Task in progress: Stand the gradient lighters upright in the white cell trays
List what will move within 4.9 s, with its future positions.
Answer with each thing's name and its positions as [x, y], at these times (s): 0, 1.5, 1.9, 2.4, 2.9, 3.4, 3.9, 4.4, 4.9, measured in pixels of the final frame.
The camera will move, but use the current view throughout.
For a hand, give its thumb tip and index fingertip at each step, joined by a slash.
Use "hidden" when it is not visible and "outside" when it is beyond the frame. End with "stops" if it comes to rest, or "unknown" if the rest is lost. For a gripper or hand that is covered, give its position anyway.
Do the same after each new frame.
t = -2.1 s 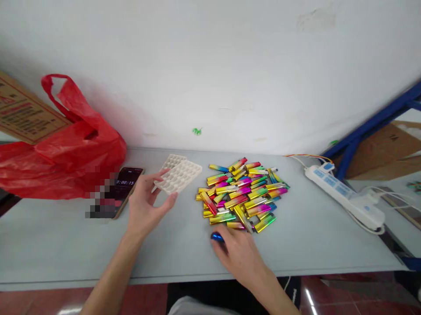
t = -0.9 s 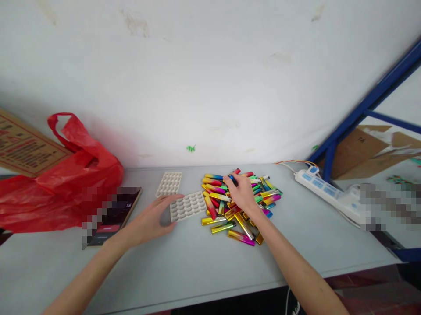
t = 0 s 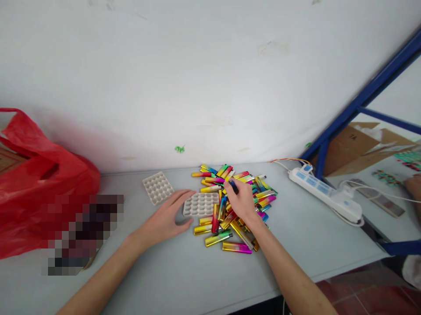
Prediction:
blue and gold lighter: [234, 186] [189, 189] [185, 192] stops
blue and gold lighter: [209, 169] [209, 169] [209, 169] [209, 169] [203, 177] [203, 178] [206, 167] [218, 189] [214, 193]
left hand: [191, 217]/[196, 194] [191, 219]/[183, 180] [190, 217]/[185, 184] [185, 211]/[181, 187] [189, 212]/[187, 194] [189, 215]/[186, 196] [189, 215]/[186, 197] [191, 217]/[186, 200] [191, 220]/[183, 203]
right hand: [224, 181]/[231, 193] [184, 194]/[192, 194] [203, 173]/[202, 171] [201, 169]/[205, 165] [199, 180]/[199, 174] [204, 178]/[202, 181] [207, 162]/[206, 168] [212, 172]/[211, 183] [200, 188]/[216, 203]

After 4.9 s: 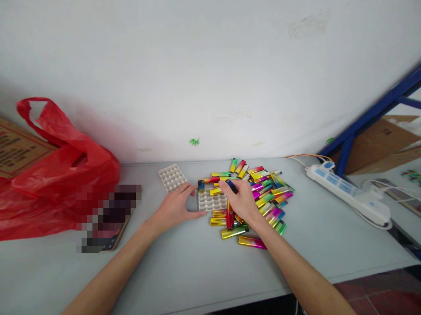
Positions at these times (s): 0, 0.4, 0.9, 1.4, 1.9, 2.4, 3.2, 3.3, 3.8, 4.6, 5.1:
blue and gold lighter: [232, 186] [231, 187] [216, 188] [207, 190] [201, 189] stops
silver and gold lighter: [217, 191] [217, 191] [217, 191] [217, 191] [217, 191] [219, 191] [228, 178] [228, 180] [229, 184] [211, 191] [207, 195]
right hand: [218, 180]/[233, 196] [217, 181]/[231, 197] [210, 189]/[209, 191] [207, 192]/[205, 192] [211, 193]/[211, 189] [220, 193]/[218, 189] [221, 174]/[221, 186] [220, 176]/[227, 192] [220, 182]/[231, 197] [207, 194]/[210, 196] [204, 198]/[202, 194]

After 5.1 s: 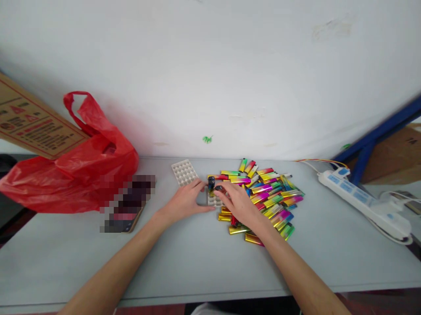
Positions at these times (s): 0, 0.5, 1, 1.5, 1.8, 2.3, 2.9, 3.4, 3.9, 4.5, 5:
magenta and gold lighter: hidden hidden [233, 182] [243, 177] [244, 178] [243, 186] [243, 186] [223, 191] [215, 192] [210, 194] [210, 194]
right hand: [214, 193]/[212, 189] [214, 191]/[217, 189] [241, 180]/[238, 178] [238, 171]/[240, 180] [233, 171]/[229, 181] [235, 176]/[241, 196] [236, 172]/[238, 196] [216, 191]/[218, 191] [214, 193]/[215, 195] [222, 186]/[222, 189] [242, 181]/[239, 176]

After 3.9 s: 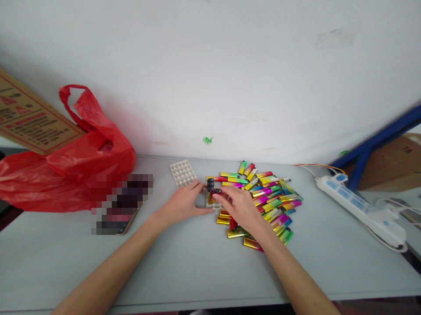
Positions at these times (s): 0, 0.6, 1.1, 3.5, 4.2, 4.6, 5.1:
green and gold lighter: [230, 175] [230, 175] [230, 175] [236, 185] [216, 198] [212, 197] [209, 197]
right hand: [212, 195]/[214, 197] [222, 189]/[221, 191] [241, 184]/[238, 178] [234, 177]/[225, 188] [214, 199]/[214, 196] [208, 204]/[216, 207] [234, 182]/[230, 179]

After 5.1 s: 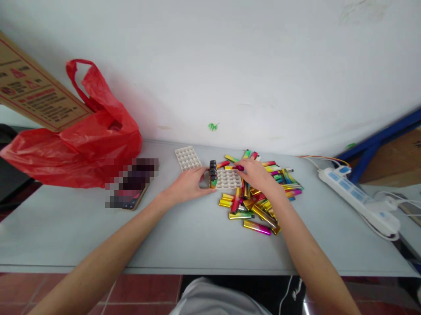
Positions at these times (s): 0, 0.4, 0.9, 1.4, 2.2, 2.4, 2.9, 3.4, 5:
magenta and gold lighter: [236, 167] [237, 166] [246, 162] [249, 175] [244, 178] [244, 178] [232, 169] [222, 165] [219, 164]
red and gold lighter: [222, 164] [222, 164] [222, 164] [222, 164] [222, 164] [222, 164] [222, 164] hidden [244, 167]
right hand: [237, 169]/[233, 166] [238, 171]/[234, 166] [241, 161]/[240, 163] [245, 158]/[244, 182] [240, 165]/[243, 186] [241, 163]/[237, 183] [228, 169]/[228, 165] [220, 169]/[217, 164] [236, 162]/[242, 178]

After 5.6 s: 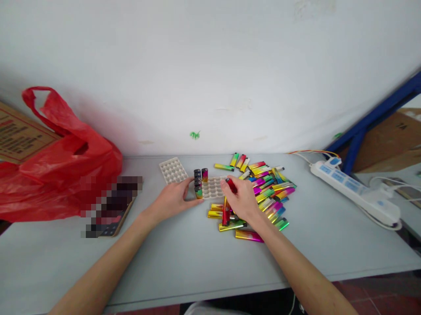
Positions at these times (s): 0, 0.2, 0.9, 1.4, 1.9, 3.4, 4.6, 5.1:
red and gold lighter: [232, 186] [230, 187] [218, 183] [211, 180] [208, 178] [205, 179] stops
green and gold lighter: [224, 167] [224, 167] [224, 167] [224, 167] [224, 167] [224, 168] [220, 180] [223, 181]
right hand: [219, 181]/[230, 194] [216, 181]/[229, 195] [212, 182]/[220, 191] [206, 183]/[208, 184] [205, 183]/[209, 180] [228, 170]/[227, 166] [211, 169]/[220, 189] [220, 169]/[224, 190]

